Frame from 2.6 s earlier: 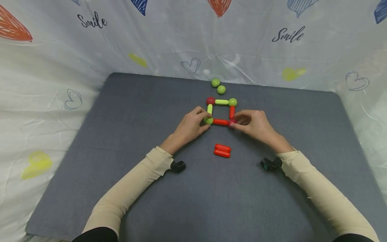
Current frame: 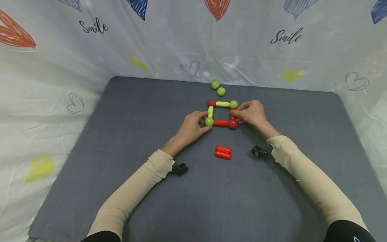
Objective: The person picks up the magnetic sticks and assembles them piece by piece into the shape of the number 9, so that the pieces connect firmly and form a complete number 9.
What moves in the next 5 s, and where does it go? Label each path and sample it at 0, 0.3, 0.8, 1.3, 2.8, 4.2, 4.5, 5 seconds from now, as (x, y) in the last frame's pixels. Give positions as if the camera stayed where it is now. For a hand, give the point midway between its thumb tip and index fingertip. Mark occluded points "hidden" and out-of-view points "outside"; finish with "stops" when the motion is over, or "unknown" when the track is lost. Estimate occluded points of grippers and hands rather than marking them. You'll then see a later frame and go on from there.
red magnetic stick: (223, 149) (223, 149) (223, 149) (222, 149) (234, 135) stops
left hand: (209, 120) (209, 120) (209, 120) (210, 118) (209, 119) (209, 119) (202, 103) (215, 85)
right hand: (232, 113) (235, 112) (225, 147) (218, 150) (233, 136) stops

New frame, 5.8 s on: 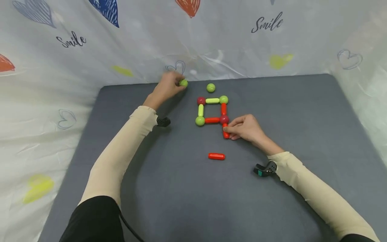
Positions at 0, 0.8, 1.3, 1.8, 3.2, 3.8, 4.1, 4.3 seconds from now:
red magnetic stick: (216, 156) (216, 156) (216, 156) (216, 156) (215, 155) (210, 138) stops
green magnetic ball: (183, 83) (211, 139) (222, 140) (224, 140) stops
left hand: (184, 84) (210, 140) (221, 141) (223, 141) (216, 156) (211, 139) stops
right hand: (224, 130) (224, 129) (222, 126) (223, 126) (225, 139) stops

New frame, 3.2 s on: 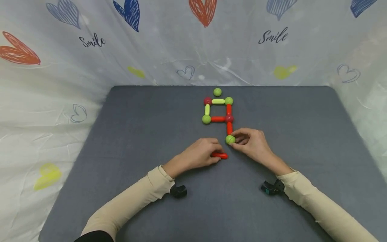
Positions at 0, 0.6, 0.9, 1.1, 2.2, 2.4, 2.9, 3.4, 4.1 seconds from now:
red magnetic stick: (220, 155) (215, 139) (218, 140) stops
green magnetic ball: (218, 92) (218, 92) (218, 92) (218, 92) (218, 92) (218, 92) (211, 88) (190, 103) (205, 139)
left hand: (221, 156) (217, 140) (219, 141) (219, 141) (217, 88) (220, 90) (212, 86) (190, 104) (205, 140)

